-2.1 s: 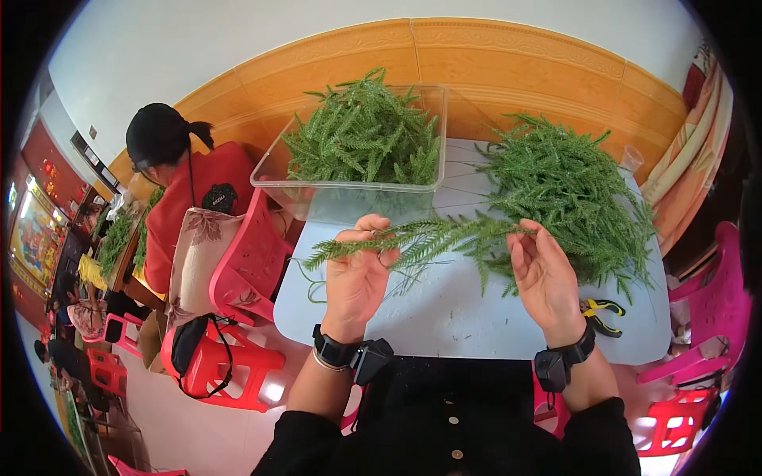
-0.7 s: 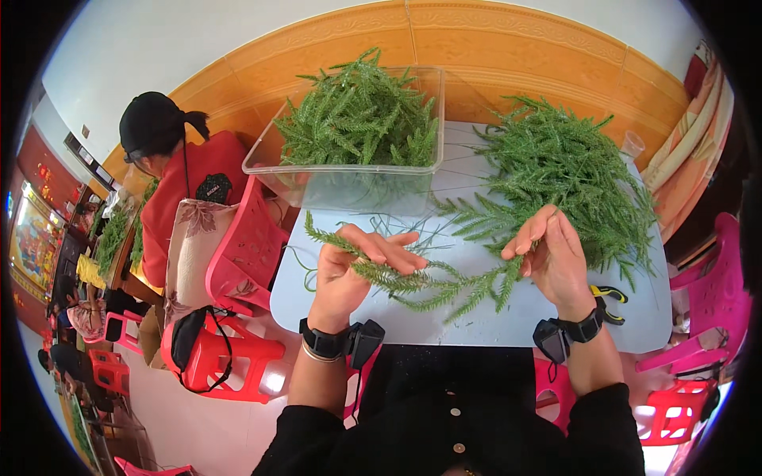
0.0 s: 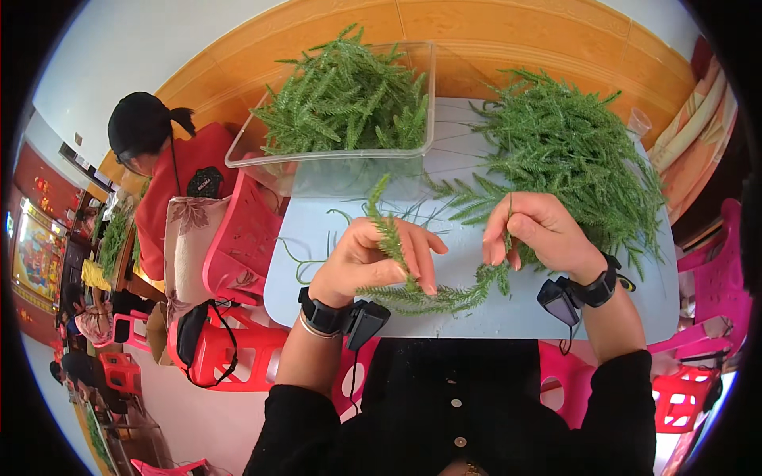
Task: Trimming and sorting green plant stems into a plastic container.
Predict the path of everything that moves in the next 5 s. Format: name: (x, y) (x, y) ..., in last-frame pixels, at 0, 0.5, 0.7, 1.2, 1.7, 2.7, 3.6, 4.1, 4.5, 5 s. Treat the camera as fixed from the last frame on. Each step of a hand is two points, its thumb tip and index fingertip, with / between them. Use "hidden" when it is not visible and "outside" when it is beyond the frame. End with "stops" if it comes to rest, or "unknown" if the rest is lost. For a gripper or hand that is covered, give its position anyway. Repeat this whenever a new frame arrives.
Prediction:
green fern-like sprig on a wire stem: (438, 295) (438, 238) (437, 224) (433, 210) (437, 200) (420, 183) (416, 187) (408, 201) stops
left hand: (403, 277)/(408, 276) (383, 222)/(389, 220) (372, 209)/(379, 208) (345, 194)/(357, 198) (356, 199)/(361, 199) (338, 205)/(335, 199) (331, 211)/(332, 191) (339, 213)/(351, 206) (348, 206)/(360, 205) (330, 209)/(343, 204)
right hand: (508, 214)/(495, 238) (528, 157)/(513, 180) (540, 146)/(522, 165) (537, 148)/(526, 152) (528, 169)/(539, 157) (545, 171)/(527, 174) (554, 155)/(524, 150) (513, 173)/(484, 168) (514, 180)/(481, 173) (523, 170)/(500, 164)

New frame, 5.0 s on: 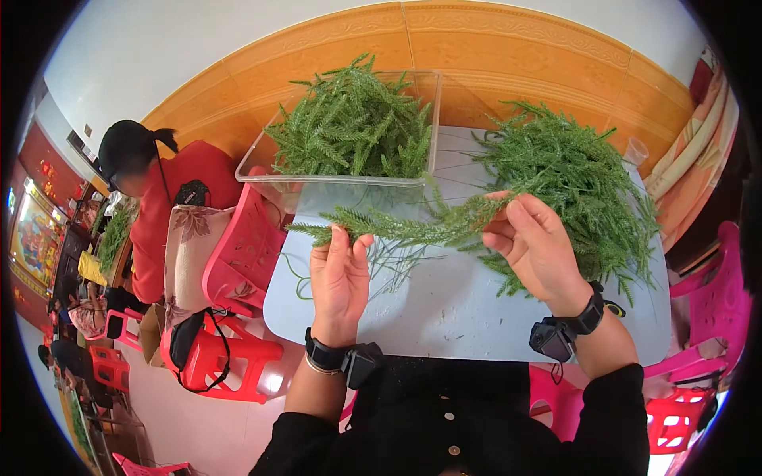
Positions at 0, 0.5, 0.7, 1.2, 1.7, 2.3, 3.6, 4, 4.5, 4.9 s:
green fern-like sprig on a wire stem: (411, 230) (408, 238) (406, 247) (411, 261) (401, 239) (399, 234) (412, 228) (407, 230) (405, 234) (405, 227)
left hand: (334, 230)/(346, 227) (334, 234)/(342, 227) (326, 240)/(333, 233) (336, 239)/(342, 235) (330, 240)/(324, 214) (327, 256)/(317, 231) (343, 245)/(344, 212) (372, 250)/(361, 219) (335, 234)/(344, 225) (321, 231)/(331, 216)
right hand: (517, 202)/(495, 196) (517, 200)/(498, 204) (537, 181)/(519, 182) (494, 277)/(496, 274) (510, 224)/(515, 220) (517, 201)/(501, 198) (510, 210)/(491, 214) (501, 218)/(482, 219) (490, 234)/(474, 221) (521, 210)/(497, 203)

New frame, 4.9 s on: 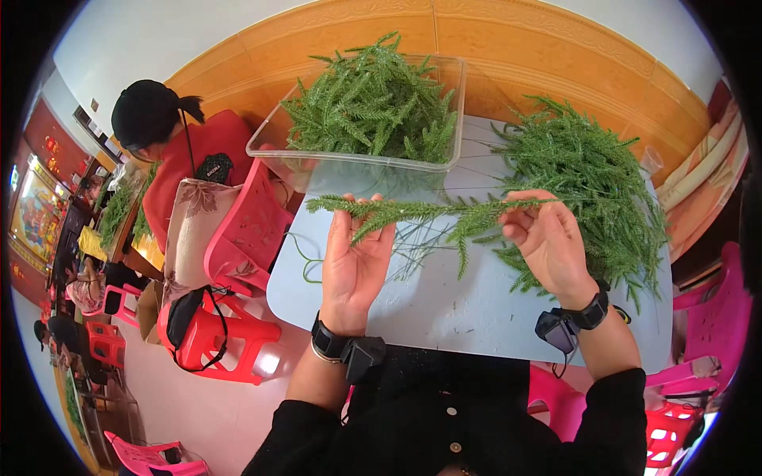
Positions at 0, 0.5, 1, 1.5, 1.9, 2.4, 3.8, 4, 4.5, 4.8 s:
green fern-like sprig on a wire stem: (426, 213) (447, 290) (472, 298) (474, 295) (475, 296) (478, 293) (477, 276) stops
left hand: (335, 211)/(347, 196) (371, 228)/(392, 233) (463, 270)/(460, 264) (474, 282)/(467, 269) (478, 284)/(469, 274) (477, 280)/(469, 271) (473, 251)/(467, 243) (470, 246)/(465, 244) stops
right hand: (547, 205)/(522, 196) (565, 227)/(554, 238) (516, 274)/(512, 255) (493, 284)/(478, 246) (491, 289)/(477, 270) (490, 280)/(483, 264) (488, 257)/(488, 245) stops

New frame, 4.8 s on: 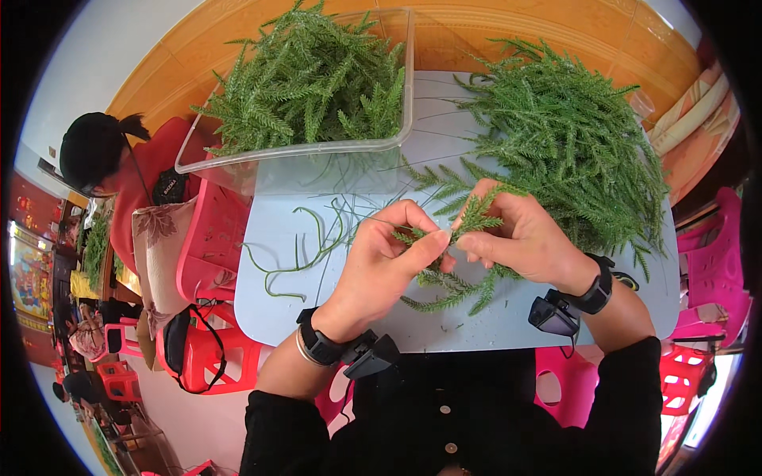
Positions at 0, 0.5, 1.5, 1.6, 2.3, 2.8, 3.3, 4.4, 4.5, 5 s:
green fern-like sprig on a wire stem: (458, 276) (456, 275) (457, 281) (458, 281) (449, 294) (449, 300) (445, 301) (456, 266) (459, 273) (458, 275)
left hand: (444, 234)/(438, 238) (441, 233)/(436, 238) (437, 234)/(431, 241) (441, 238)/(433, 243) (447, 250)/(435, 252) (448, 249)/(437, 251) (451, 248)/(443, 252) (444, 256)/(436, 254) (442, 249)/(434, 250) (446, 238)/(440, 241)
right hand: (465, 245)/(460, 229) (467, 248)/(464, 218) (473, 220)/(460, 228) (475, 222)/(466, 239) (461, 274)/(479, 255) (468, 266)/(488, 258) (475, 253)/(496, 249) (468, 257)/(466, 238) (469, 254)/(466, 233) (469, 251)/(467, 225)

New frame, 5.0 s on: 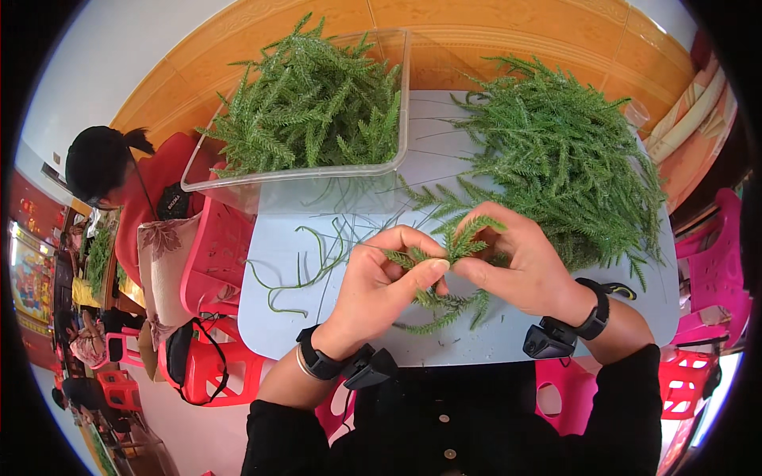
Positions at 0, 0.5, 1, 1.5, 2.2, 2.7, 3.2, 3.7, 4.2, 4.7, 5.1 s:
green fern-like sprig on a wire stem: (452, 292) (451, 298) (461, 292) (458, 297) (445, 310) (450, 294) (465, 298) (456, 287) (465, 272) (460, 267) (459, 268)
yellow and black needle-nose pliers: (618, 289) (618, 289) (618, 289) (618, 289) (618, 289) (618, 289) (618, 289) (618, 289) (618, 289) (618, 289) (600, 295)
left hand: (441, 256)/(435, 260) (436, 252)/(433, 262) (440, 270)/(438, 270) (447, 280)/(445, 280) (438, 261)/(438, 266) (432, 267)/(438, 264) (444, 323)/(458, 318) (377, 404)/(372, 258) (464, 318)/(476, 314) (465, 314)/(469, 308) (453, 309)/(449, 303)
right hand: (463, 269)/(461, 244) (462, 265)/(462, 253) (464, 258)/(458, 261) (468, 299)/(464, 283) (466, 268)/(471, 261) (478, 269)/(470, 278) (481, 323)/(475, 304) (506, 324)/(505, 325) (500, 333)/(501, 340) (505, 339)/(494, 336) (614, 318)/(623, 284)

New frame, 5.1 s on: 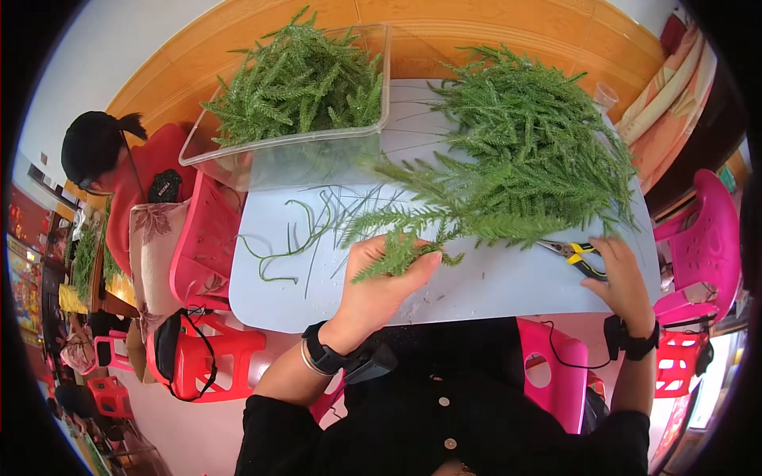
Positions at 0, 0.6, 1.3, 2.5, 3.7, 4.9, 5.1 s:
green fern-like sprig on a wire stem: (438, 220) (429, 243) (404, 236) (420, 241) (436, 285) (395, 215) (394, 204)
yellow and black needle-nose pliers: (576, 253) (573, 282) (481, 317) (448, 287) (445, 293) (443, 280) (443, 276)
left hand: (436, 258)/(431, 254) (428, 261)/(421, 252) (402, 246)/(384, 236) (394, 257)/(382, 244) (374, 276)/(385, 255) (386, 251)/(382, 246) (390, 244)/(387, 246)
right hand: (593, 278)/(598, 243) (590, 310)/(588, 292) (498, 351)/(479, 335) (467, 325)/(445, 316) (475, 339)/(455, 333) (463, 326)/(458, 319) (460, 321)/(460, 311)

